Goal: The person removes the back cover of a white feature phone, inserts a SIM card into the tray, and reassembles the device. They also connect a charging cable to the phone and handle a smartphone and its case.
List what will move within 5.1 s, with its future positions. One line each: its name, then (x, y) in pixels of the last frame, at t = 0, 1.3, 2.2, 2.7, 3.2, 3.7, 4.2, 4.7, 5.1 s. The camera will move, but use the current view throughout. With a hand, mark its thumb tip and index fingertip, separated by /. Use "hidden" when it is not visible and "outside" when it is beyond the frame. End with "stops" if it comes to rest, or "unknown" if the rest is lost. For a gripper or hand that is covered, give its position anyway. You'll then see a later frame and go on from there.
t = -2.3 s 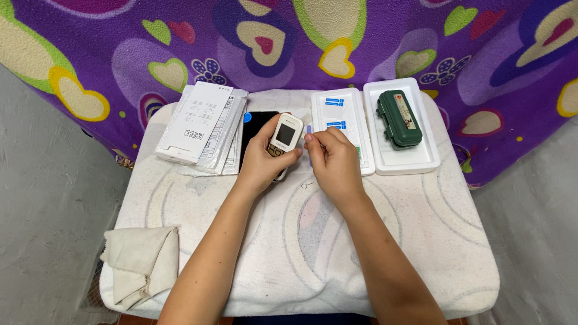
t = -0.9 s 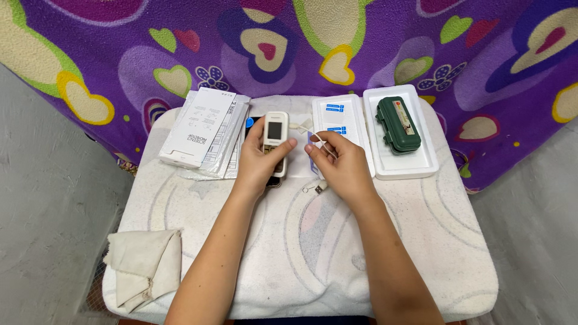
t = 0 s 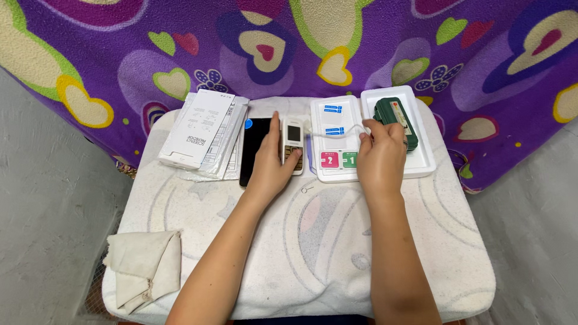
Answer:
red smartphone with black screen: (256, 150) (263, 154) (263, 154) (261, 155) (263, 151) (249, 132) (247, 125) stops
translucent beige phone case: hidden (278, 156) (280, 155) (280, 155) (281, 156) (270, 130) (270, 122) (265, 124) (269, 125)
round blue sticker: (247, 124) (246, 122) (247, 126) (249, 125) (253, 117) (225, 98) (217, 92) (224, 104) (224, 98)
left hand: (297, 153)/(274, 115) (263, 139)/(251, 121) (266, 151)/(242, 135) (257, 142)/(238, 138) (252, 136)/(248, 137) (223, 127)/(232, 122) (219, 123)/(234, 111) (273, 135)/(247, 123) (278, 138)/(241, 117)
right hand: (365, 136)/(365, 124) (358, 148)/(361, 143) (288, 183)/(283, 173) (280, 188)/(280, 172) (277, 191)/(280, 173) (284, 163)/(280, 156) (281, 163)/(272, 156) (278, 170)/(273, 154) (283, 173)/(275, 158)

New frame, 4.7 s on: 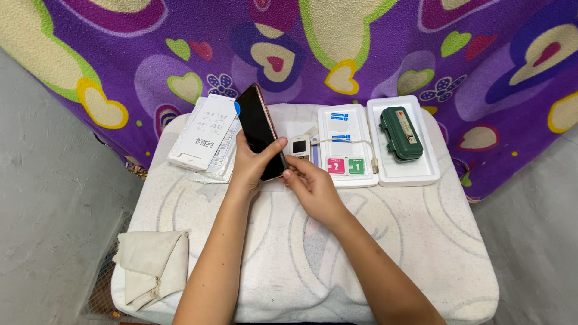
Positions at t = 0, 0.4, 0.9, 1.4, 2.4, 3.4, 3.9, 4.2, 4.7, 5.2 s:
red smartphone with black screen: (262, 132) (261, 131) (260, 129) (264, 131) (266, 132) (275, 137) (274, 137) (269, 138) (261, 138) (265, 140)
translucent beige phone case: (275, 129) (279, 130) (282, 127) (288, 127) (287, 128) (285, 138) (285, 145) (275, 141) (268, 137) (274, 139)
round blue sticker: (237, 108) (237, 102) (230, 99) (234, 101) (237, 104) (256, 112) hidden hidden hidden hidden
left hand: (282, 139)/(256, 128) (288, 143)/(251, 121) (296, 146)/(238, 116) (300, 149)/(243, 117) (301, 149)/(250, 121) (295, 155)/(275, 128) (288, 158)/(274, 134) (279, 149)/(278, 140) (264, 137)/(277, 144) (276, 138)/(286, 144)
right hand: (286, 174)/(281, 159) (291, 177)/(284, 162) (293, 178)/(286, 165) (294, 177)/(288, 171) (295, 179)/(292, 171) (295, 175)/(293, 164) (303, 169)/(298, 160) (291, 175)/(289, 157) (291, 176)/(293, 162) (298, 175)/(301, 162)

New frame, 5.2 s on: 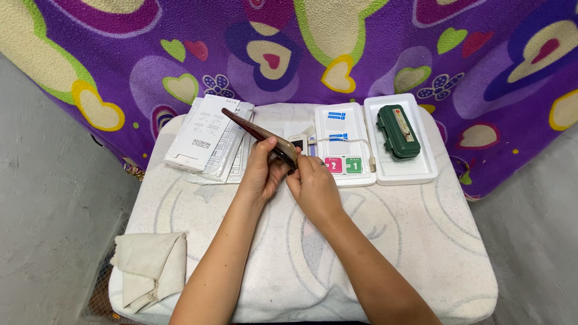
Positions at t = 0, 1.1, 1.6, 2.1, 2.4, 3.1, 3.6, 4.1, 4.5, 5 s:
red smartphone with black screen: (262, 139) (286, 142) (290, 150) (290, 149) (294, 149) (307, 143) stops
translucent beige phone case: (271, 138) (294, 147) (297, 152) (298, 149) (301, 148) (319, 163) (318, 164) (319, 162) (319, 162) (323, 164)
left hand: (272, 137)/(283, 143) (298, 171)/(281, 131) (296, 187)/(292, 128) (296, 185)/(294, 131) (300, 183)/(288, 132) (302, 189)/(284, 110) (293, 189)/(286, 115) (292, 190)/(288, 117) (292, 190)/(291, 118) (295, 196)/(293, 119)
right hand: (295, 173)/(298, 161) (305, 156)/(297, 151) (291, 171)/(295, 148) (298, 160)/(299, 142) (300, 160)/(299, 143) (334, 142)/(331, 136) (342, 143)/(331, 133) (345, 143)/(332, 135) (345, 142)/(333, 136) (352, 136)/(338, 133)

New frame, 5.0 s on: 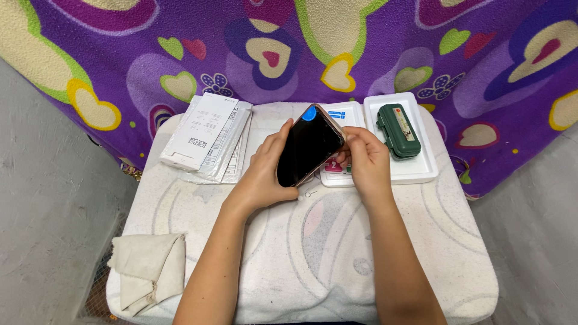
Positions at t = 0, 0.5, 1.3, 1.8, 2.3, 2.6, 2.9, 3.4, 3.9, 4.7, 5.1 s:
red smartphone with black screen: (309, 146) (321, 165) (322, 170) (305, 159) (291, 147) (284, 143) (285, 146) (284, 145) (236, 128) (217, 129) (223, 131)
translucent beige phone case: (322, 163) (328, 187) (334, 189) (323, 172) (311, 153) (315, 150) (312, 150) (318, 145) (335, 137) (258, 164) (264, 177)
round blue sticker: (309, 114) (334, 139) (333, 137) (319, 122) hidden hidden hidden (300, 111) (238, 87) (213, 93) (219, 94)
left hand: (295, 196)/(293, 119) (293, 205)/(314, 137) (298, 213)/(315, 142) (295, 196)/(301, 136) (291, 176)/(289, 135) (285, 171)/(294, 139) (287, 164)/(295, 142) (279, 158)/(289, 156) (232, 139)/(248, 108) (217, 138)/(227, 112) (222, 138)/(233, 113)
right hand: (351, 135)/(337, 133) (346, 133)/(340, 137) (351, 132)/(342, 139) (332, 151)/(344, 127) (305, 167)/(296, 150) (316, 165)/(293, 148) (311, 165)/(291, 148) (312, 167)/(291, 143) (337, 145)/(373, 116) (278, 177)/(274, 163) (302, 178)/(298, 174)

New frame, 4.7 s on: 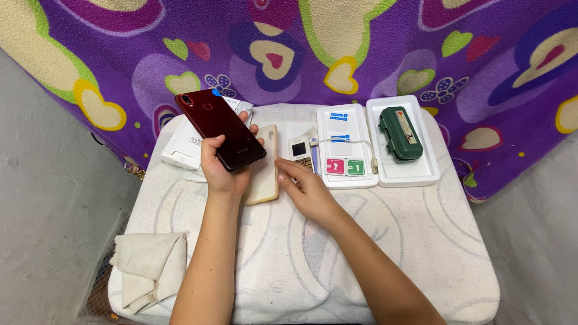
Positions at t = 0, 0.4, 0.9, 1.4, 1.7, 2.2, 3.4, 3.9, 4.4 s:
red smartphone with black screen: (220, 129) (226, 131) (244, 132) (261, 133) (280, 138) (292, 138) (290, 131) (289, 130) (284, 127)
translucent beige phone case: (263, 166) (269, 180) stops
round blue sticker: (217, 92) (223, 93) (249, 97) (264, 102) (267, 103) (272, 104) (265, 95) (266, 94) (253, 100)
left hand: (220, 138)/(230, 111) (226, 138)/(236, 113) (211, 133)/(254, 116) (240, 131)/(271, 126) (273, 139)/(272, 124) (274, 138)/(277, 122) (264, 134)/(274, 119) (270, 134)/(275, 118) (268, 137)/(266, 119)
right hand: (281, 178)/(277, 164) (305, 179)/(301, 175) (313, 197)/(312, 198) (304, 168)/(296, 167) (289, 174)/(290, 156) (310, 159)/(304, 156) (316, 153)/(308, 150) (312, 156)/(306, 152) (314, 148)/(304, 156)

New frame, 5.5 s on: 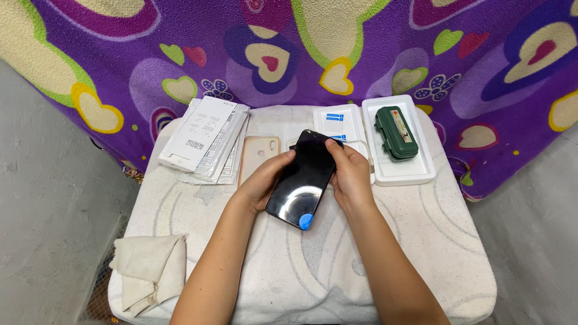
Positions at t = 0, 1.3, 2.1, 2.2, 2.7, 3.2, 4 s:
red smartphone with black screen: (304, 180) (255, 144) (255, 144) stops
round blue sticker: (305, 221) (286, 166) (287, 161) (287, 161) (284, 159) (291, 158) hidden
left hand: (291, 153)/(307, 158) (256, 138)/(247, 129) (254, 138)/(249, 131) (254, 137)/(249, 131) (250, 136)/(243, 129) (252, 136)/(246, 128) (249, 135)/(249, 125)
right hand: (332, 142)/(323, 147) (288, 176)/(287, 167) (290, 167)/(292, 164) (293, 166)/(294, 165) (289, 164)/(293, 159) (295, 159)/(296, 158) (294, 160)/(289, 161)

